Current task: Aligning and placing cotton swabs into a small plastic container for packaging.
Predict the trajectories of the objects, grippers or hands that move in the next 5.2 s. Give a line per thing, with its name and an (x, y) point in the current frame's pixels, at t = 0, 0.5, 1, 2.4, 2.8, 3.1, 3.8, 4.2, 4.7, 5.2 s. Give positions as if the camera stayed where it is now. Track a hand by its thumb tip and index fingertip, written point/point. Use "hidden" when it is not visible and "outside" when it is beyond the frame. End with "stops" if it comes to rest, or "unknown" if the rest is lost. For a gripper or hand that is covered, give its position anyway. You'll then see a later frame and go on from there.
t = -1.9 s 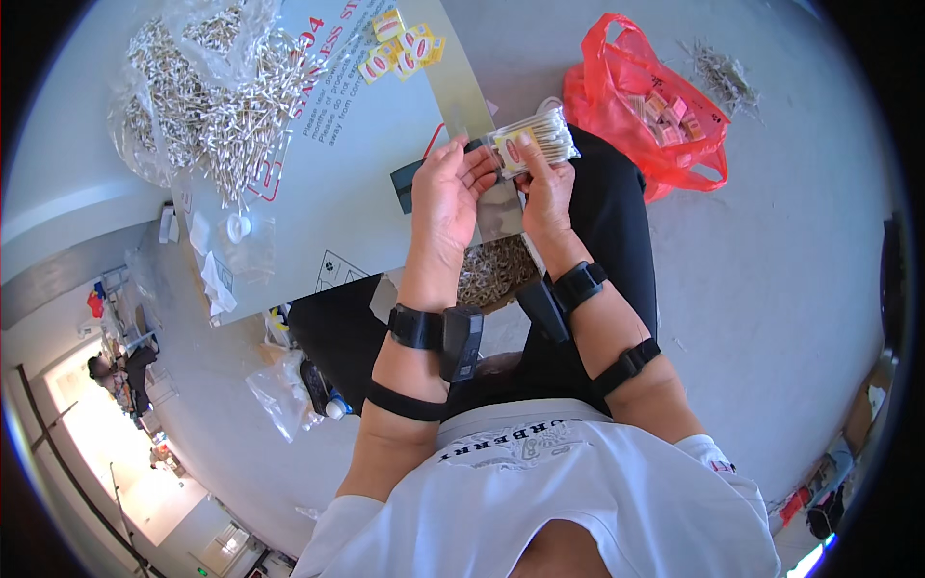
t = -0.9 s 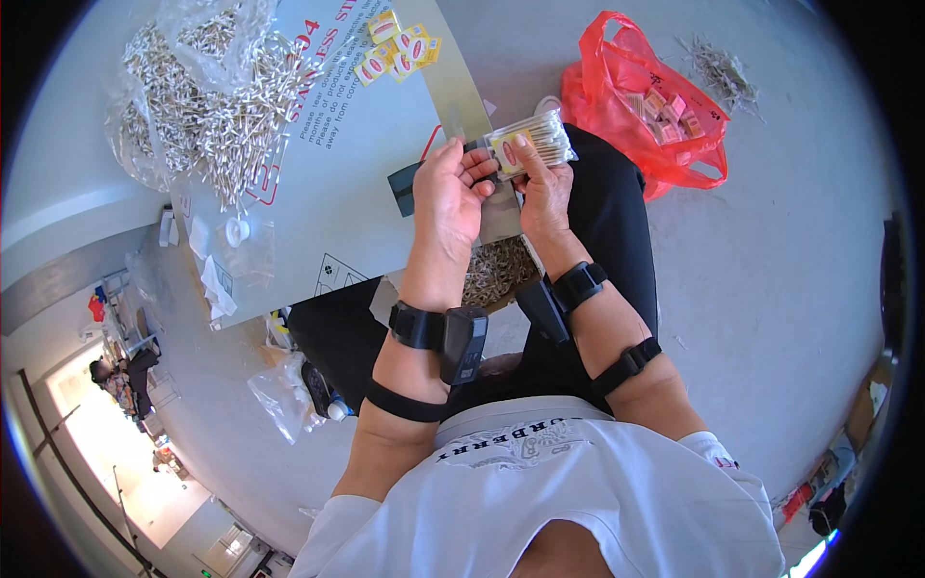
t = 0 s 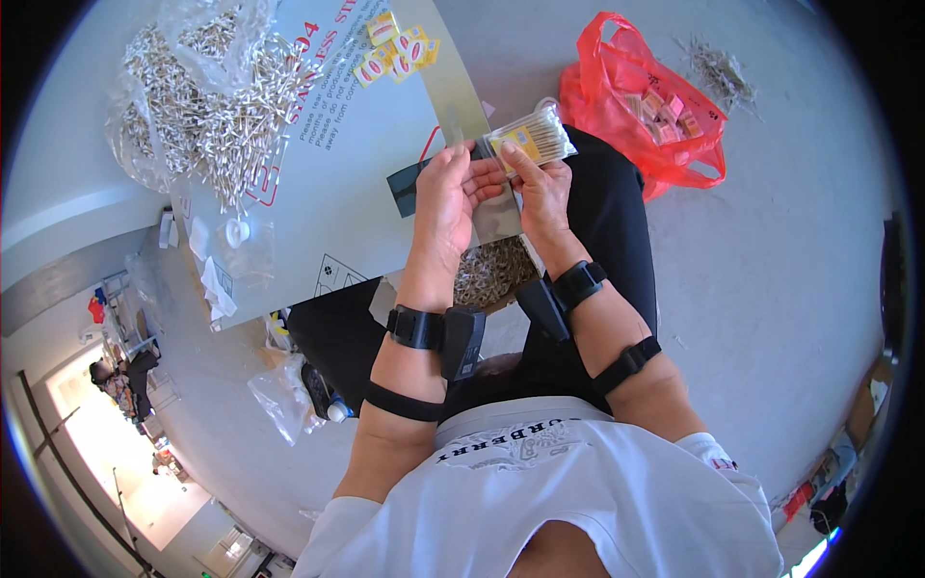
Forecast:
labeled clear packet of cotton swabs: (529, 142) (561, 141) (453, 216) (441, 210) (442, 200) (449, 200) (435, 217) (430, 214) (425, 220) (433, 218)
left hand: (458, 143)/(475, 146) (483, 173)/(472, 142) (437, 231)/(433, 230) (432, 211)/(429, 209) (432, 202)/(424, 195) (448, 201)/(440, 192) (415, 212)/(411, 212) (410, 214)/(403, 212) (417, 219)/(409, 218) (413, 222)/(406, 220)
right hand: (505, 145)/(508, 140) (575, 127)/(574, 129) (471, 207)/(477, 223) (455, 201)/(457, 197) (458, 194)/(459, 187) (452, 194)/(454, 189) (443, 198)/(450, 196) (438, 204)/(445, 199) (438, 205)/(438, 205) (459, 198)/(461, 191)

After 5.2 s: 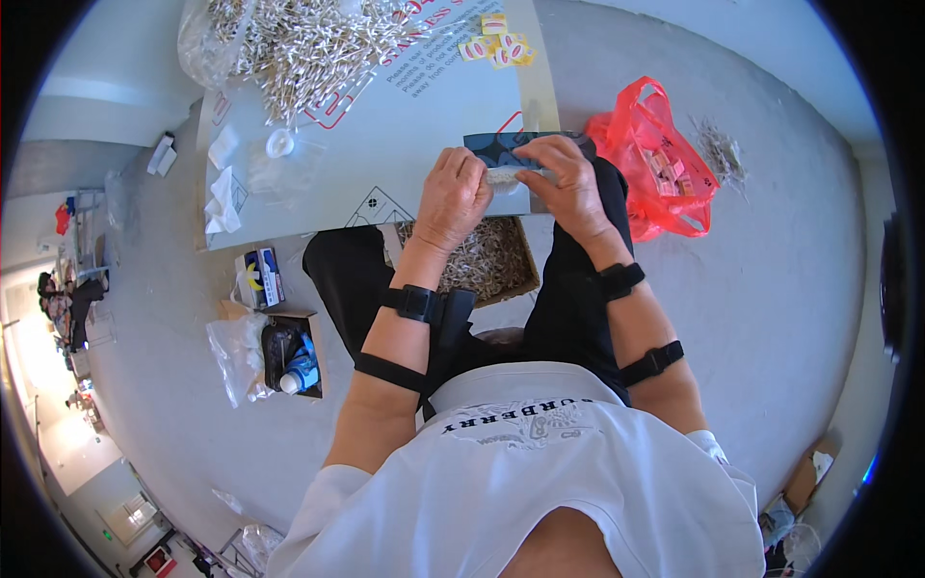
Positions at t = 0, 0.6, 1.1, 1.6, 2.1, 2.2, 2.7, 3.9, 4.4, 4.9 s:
labeled clear packet of cotton swabs: (502, 178) (499, 179) (497, 175) (499, 161) (485, 163) (493, 170) (514, 208) (504, 201) (497, 188) (511, 193)
left hand: (479, 178)/(479, 173) (479, 174)/(478, 170) (490, 175)/(487, 172) (463, 158)/(467, 168) (495, 177)/(490, 160) (506, 193)/(496, 163) (554, 239)/(535, 186) (532, 234)/(518, 184) (479, 207)/(520, 176) (520, 224)/(514, 182)
right hand: (529, 168)/(534, 163) (513, 170)/(519, 168) (513, 173)/(517, 172) (517, 166)/(522, 164) (513, 214)/(522, 172) (509, 214)/(514, 165) (512, 214)/(513, 186) (505, 218)/(505, 191) (526, 189)/(516, 165) (513, 217)/(521, 190)

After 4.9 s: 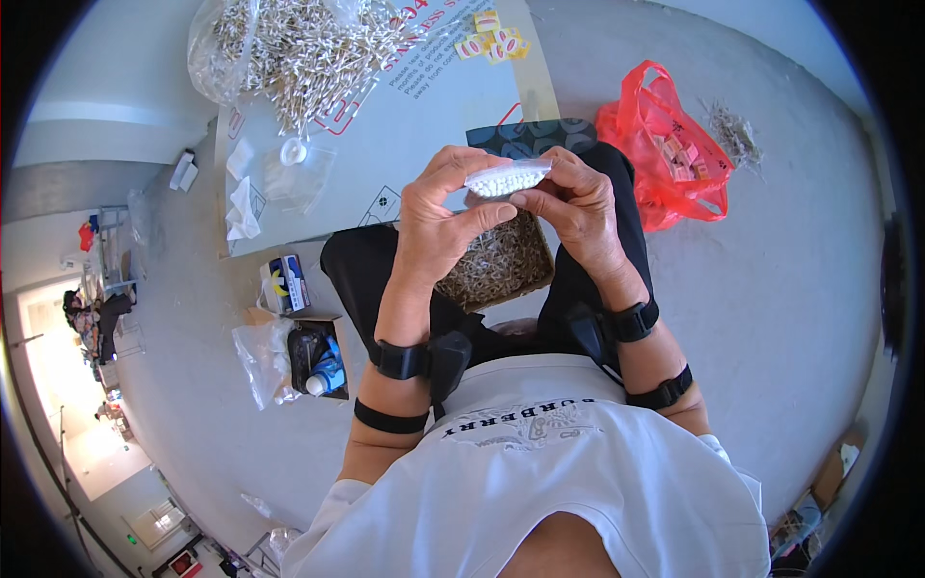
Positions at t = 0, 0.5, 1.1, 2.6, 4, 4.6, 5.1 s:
labeled clear packet of cotton swabs: (506, 179) (502, 184) (504, 164) (509, 167) (540, 167) (683, 146) hidden
left hand: (515, 208)/(506, 167) (523, 203)/(508, 170) (503, 161)/(514, 154) (463, 176)/(462, 171) (560, 186)/(558, 151) (495, 164)/(490, 151) (350, 170)/(353, 172)
right hand: (511, 203)/(517, 176) (509, 203)/(519, 190) (520, 156)/(508, 158) (531, 160)/(532, 156) (537, 177)/(541, 150) (671, 149)/(664, 149) (632, 126)/(624, 119)

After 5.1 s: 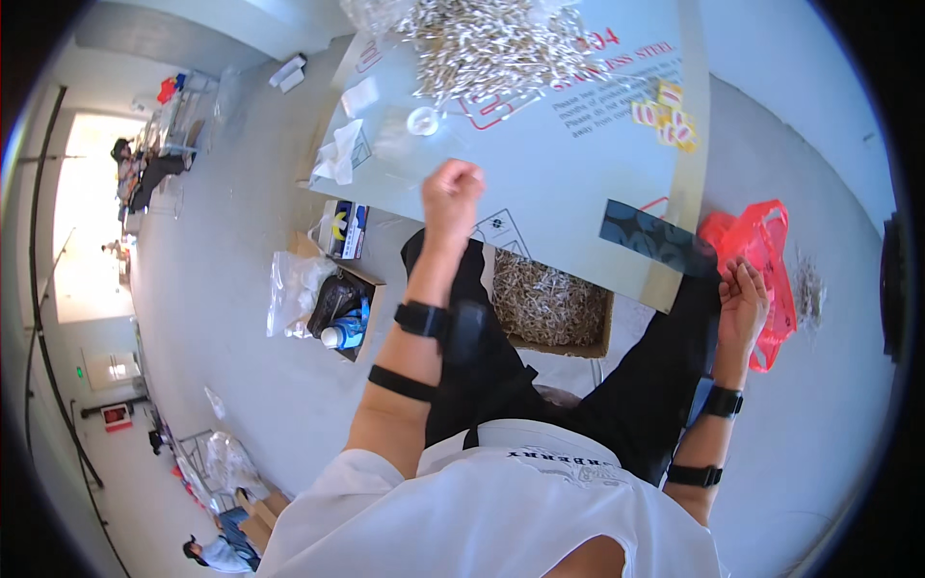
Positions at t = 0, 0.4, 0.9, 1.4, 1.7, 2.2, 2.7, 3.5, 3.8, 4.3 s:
empty small clear plastic bag: hidden hidden (437, 161) (517, 229) (573, 256) (636, 293) (667, 260) (739, 248) (728, 257) (715, 271)
left hand: (479, 173)/(481, 176) (433, 118)/(431, 119) (423, 152)/(422, 154) (506, 220)/(499, 220) (535, 201)/(535, 199) (609, 271)/(604, 272) (646, 277)/(637, 279) (719, 235)/(724, 229) (712, 240)/(720, 235) (701, 239)/(705, 237)
right hand: (744, 267)/(740, 256) (654, 247)/(649, 239) (607, 249)/(603, 244) (554, 216)/(543, 221) (581, 232)/(572, 235) (613, 283)/(610, 281) (651, 269)/(647, 276) (716, 263)/(708, 262) (711, 261)/(709, 265) (694, 271)/(691, 273)

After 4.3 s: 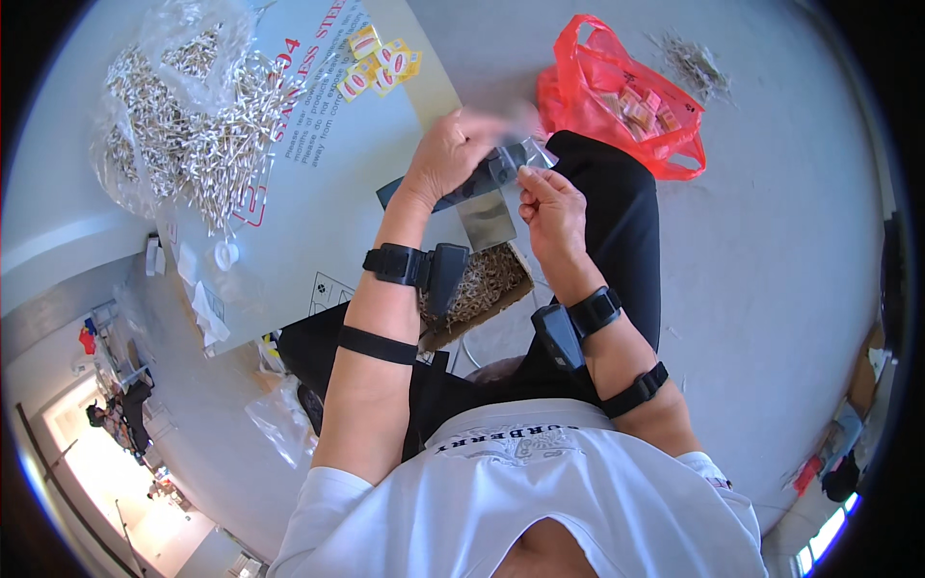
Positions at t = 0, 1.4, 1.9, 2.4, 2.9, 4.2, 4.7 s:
empty small clear plastic bag: (523, 159) (462, 169) stops
small bunch of cotton swabs: hidden (266, 173) (305, 178) (319, 177) (352, 187) (371, 191) (376, 213)
left hand: (496, 135)/(501, 129) (278, 176)/(259, 167) (320, 203)/(295, 189) (306, 202)/(289, 194) (334, 215)/(323, 206) (375, 213)/(361, 199) (348, 209)/(340, 198)
right hand: (520, 167)/(520, 171) (400, 229)/(408, 225) (344, 160)/(335, 133) (357, 149)/(355, 144) (386, 165)/(380, 158) (387, 190)/(380, 180) (390, 212)/(376, 185)

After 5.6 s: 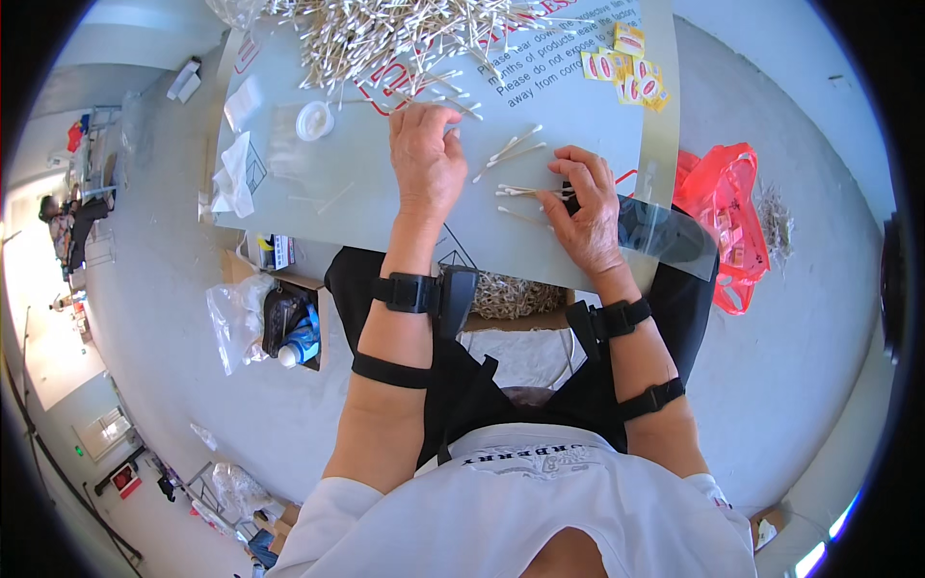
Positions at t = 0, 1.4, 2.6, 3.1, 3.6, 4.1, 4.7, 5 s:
small bunch of cotton swabs: (532, 194) (522, 168) (521, 170) (520, 171) (528, 170) (511, 166) (552, 178) (556, 188)
left hand: (458, 133)/(457, 120) (470, 97)/(473, 87) (460, 132)/(459, 122) (478, 107)/(476, 106) (495, 147)/(495, 139) (445, 93)/(456, 73) (557, 212)/(547, 153) (550, 246)/(549, 161)
right hand: (547, 197)/(557, 168) (547, 170)/(551, 161) (549, 172)/(552, 157) (549, 166)/(557, 152) (541, 173)/(547, 144) (530, 151)/(529, 145) (588, 191)/(586, 165) (598, 202)/(605, 167)

